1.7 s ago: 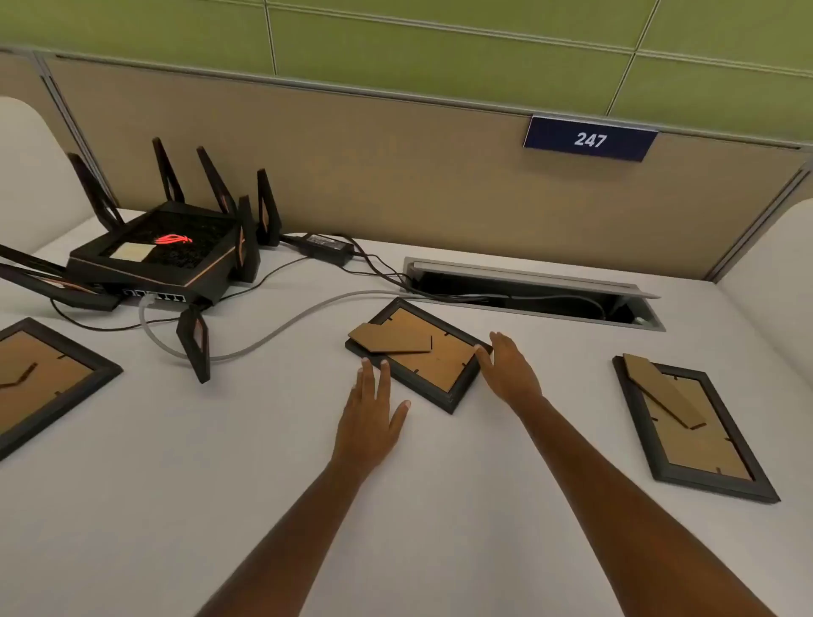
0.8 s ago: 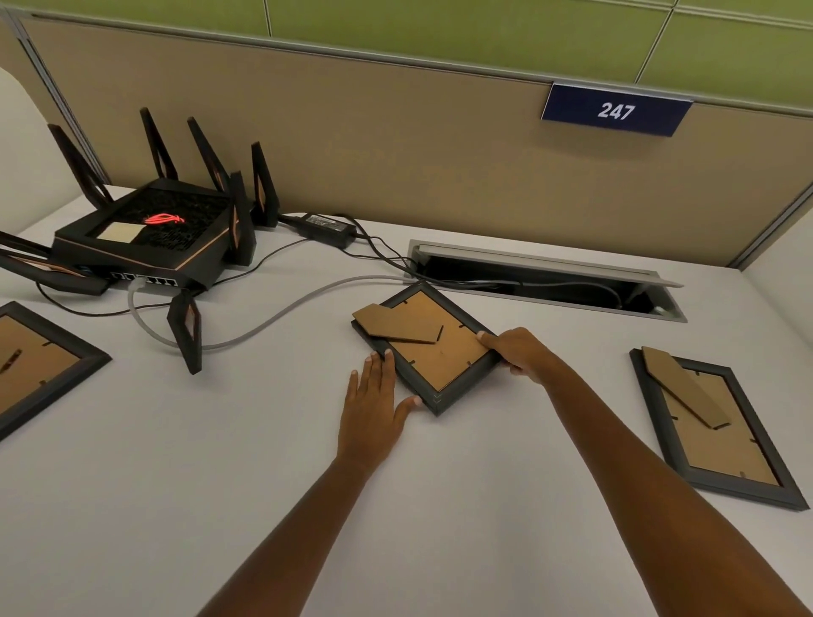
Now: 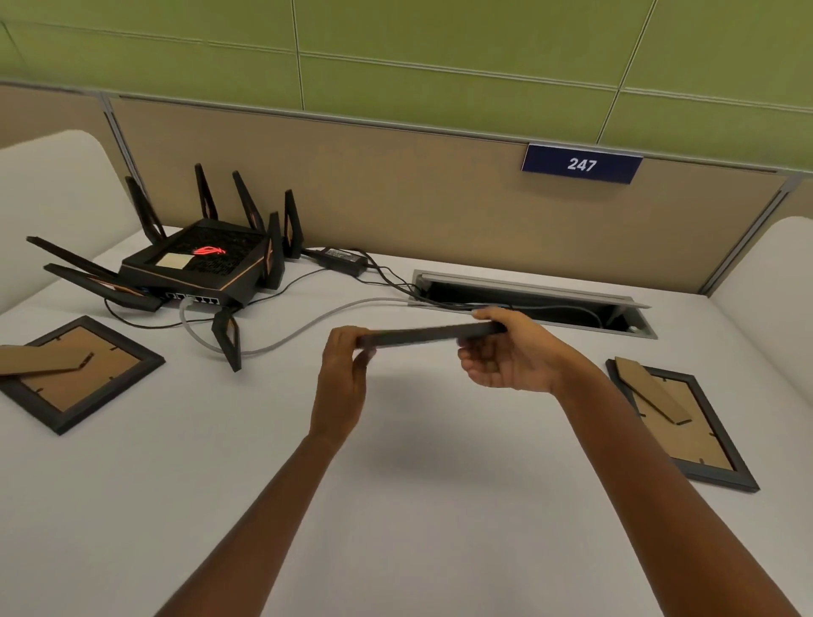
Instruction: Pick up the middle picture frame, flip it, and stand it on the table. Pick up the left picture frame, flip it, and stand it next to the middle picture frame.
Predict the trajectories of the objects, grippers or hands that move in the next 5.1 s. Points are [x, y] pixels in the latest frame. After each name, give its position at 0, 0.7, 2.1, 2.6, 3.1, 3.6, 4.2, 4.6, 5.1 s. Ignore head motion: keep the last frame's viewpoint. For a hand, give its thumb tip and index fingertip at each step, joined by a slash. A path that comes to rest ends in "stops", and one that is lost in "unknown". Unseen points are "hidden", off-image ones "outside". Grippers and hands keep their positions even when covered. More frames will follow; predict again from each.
dark wooden picture frame with flower picture: [429, 335] [375, 384] [300, 385] stops
left hand: [367, 350]/[370, 337] [320, 370]/[335, 373] [254, 365]/[275, 363] [256, 368]/[269, 361] [231, 377]/[226, 361] [131, 381]/[100, 351] [63, 404]/[24, 409] [36, 400]/[20, 407] [7, 386]/[18, 392]
right hand: [470, 313]/[458, 346] [449, 391]/[447, 401] [323, 400]/[318, 384] [319, 404]/[318, 386] [348, 375]/[375, 345] [208, 334]/[209, 306] [121, 372]/[152, 349] [132, 356]/[154, 348] [143, 341]/[137, 334]

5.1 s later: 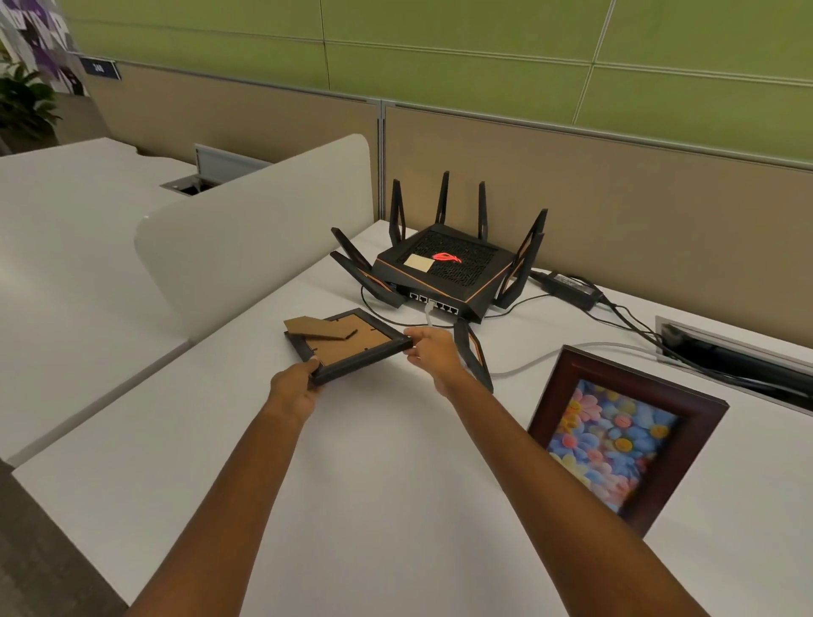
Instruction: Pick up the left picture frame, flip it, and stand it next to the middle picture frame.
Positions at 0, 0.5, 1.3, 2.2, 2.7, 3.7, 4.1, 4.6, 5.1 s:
dark wooden picture frame with Happy Birthday picture: [348, 343] [418, 303] outside outside outside outside outside outside outside
left hand: [321, 361]/[318, 364] [366, 309]/[365, 314] [665, 229]/[630, 230] outside outside [764, 496]/[747, 479] [762, 504]/[740, 484] [810, 553]/[755, 480] outside
right hand: [416, 344]/[406, 333] [466, 317]/[460, 289] outside outside outside outside outside outside outside

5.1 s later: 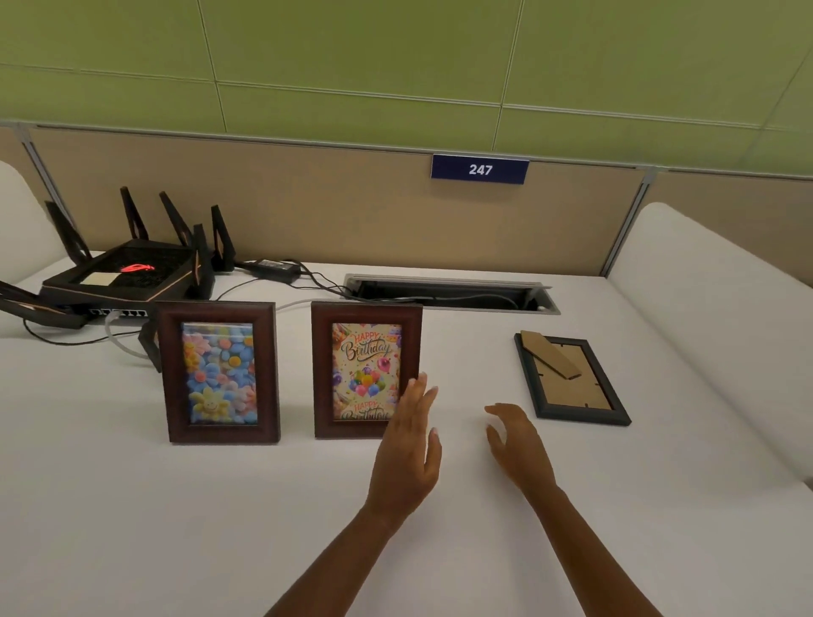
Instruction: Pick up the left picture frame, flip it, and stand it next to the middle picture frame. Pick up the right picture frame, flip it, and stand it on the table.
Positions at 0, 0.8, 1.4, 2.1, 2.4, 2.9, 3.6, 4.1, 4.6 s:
dark wooden picture frame with donut picture: [570, 377] [570, 377] [564, 377] [571, 348] [589, 360] [568, 360] [545, 375] [521, 379] [517, 376]
left hand: [439, 430]/[436, 385] [533, 381]/[518, 382] [524, 391]/[522, 389] [537, 347]/[533, 343] [545, 346]/[541, 345] [500, 326]/[516, 359] [478, 358]/[506, 396] [465, 340]/[502, 356] [466, 337]/[500, 352]
right hand: [485, 426]/[485, 409] [605, 402]/[625, 393] [613, 400]/[621, 395] [642, 367]/[631, 353] [623, 385]/[626, 360] [632, 381]/[624, 369] [594, 388]/[583, 388] [569, 388]/[555, 387] [559, 384]/[548, 385]

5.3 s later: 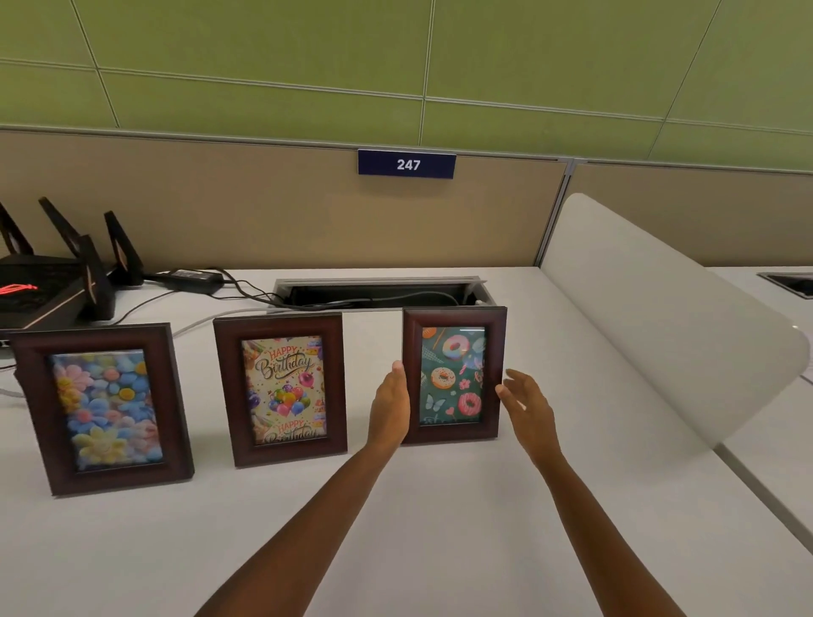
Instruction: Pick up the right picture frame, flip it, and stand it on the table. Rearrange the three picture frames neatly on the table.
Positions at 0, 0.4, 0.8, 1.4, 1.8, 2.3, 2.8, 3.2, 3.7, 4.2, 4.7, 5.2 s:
dark wooden picture frame with flower picture: [107, 408] [107, 408] [107, 408] [107, 408] [107, 408] [126, 405] [101, 409] outside outside outside outside outside
left hand: [398, 364]/[406, 365] [411, 387]/[399, 358] [357, 408]/[348, 365] [131, 425]/[102, 382] [40, 427]/[20, 403] [51, 395]/[94, 396] [22, 387]/[50, 392] outside outside outside outside outside
right hand: [500, 386]/[506, 372] [488, 383]/[495, 361] [405, 385]/[410, 359] [213, 428]/[202, 396] [165, 453]/[200, 409] [150, 437]/[162, 421] [127, 433]/[135, 407] [23, 412]/[26, 384] outside outside outside outside

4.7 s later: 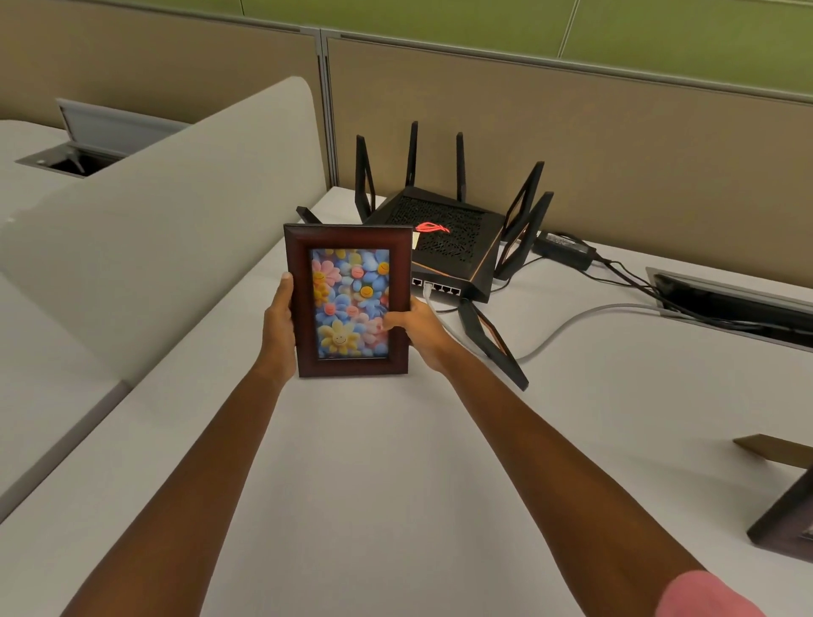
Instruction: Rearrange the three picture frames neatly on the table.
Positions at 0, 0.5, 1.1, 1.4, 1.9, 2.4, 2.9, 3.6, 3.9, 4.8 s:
dark wooden picture frame with Happy Birthday picture: [793, 524] [793, 524] [793, 524] [793, 524] [793, 524] outside outside [806, 341] [778, 330] [775, 339]
left hand: [293, 277]/[325, 278] [291, 307]/[272, 300] [473, 391]/[441, 350] [601, 469]/[578, 415] [757, 534]/[726, 481] outside outside [730, 301]/[763, 309] [715, 294]/[742, 302] [715, 412]/[662, 381]
right hand: [375, 329]/[374, 303] [385, 353]/[417, 307] [518, 438]/[529, 392] [665, 508]/[658, 465] outside outside outside [804, 349]/[797, 336] [783, 340]/[769, 328] [787, 428]/outside

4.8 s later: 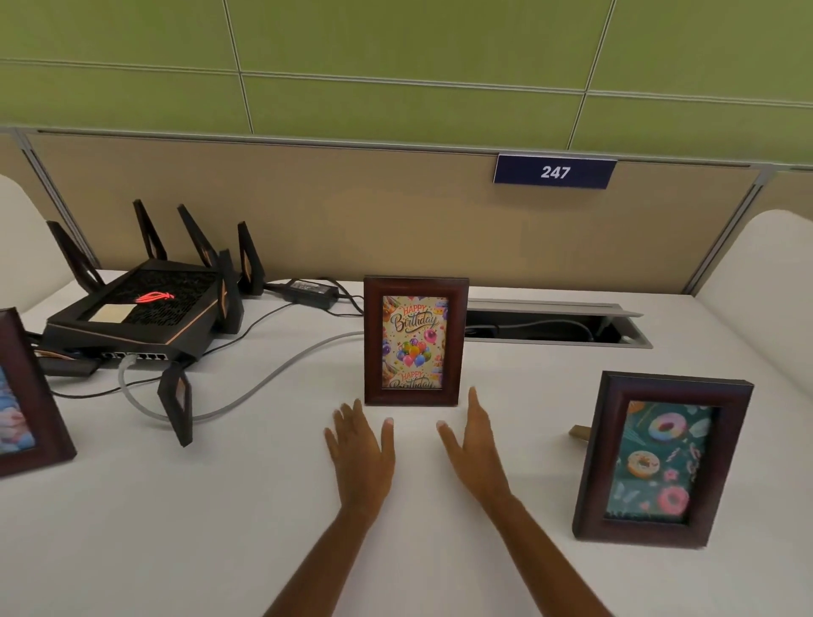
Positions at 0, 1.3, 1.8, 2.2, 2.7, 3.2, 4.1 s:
dark wooden picture frame with donut picture: [659, 461] [659, 461] [647, 457] [649, 447] [685, 392] [704, 366] [710, 367]
left hand: [383, 419]/[350, 401] [597, 469]/[551, 433] [608, 473]/[596, 457] [606, 447]/[597, 428] [626, 399]/[620, 390] [653, 375]/[648, 358] [653, 408]/[634, 380]
right hand: [437, 418]/[470, 387] [742, 501]/[770, 468] [680, 476]/[681, 473] [671, 454]/[661, 439] [713, 397]/[712, 385] [728, 374]/[726, 362] [740, 377]/[740, 367]

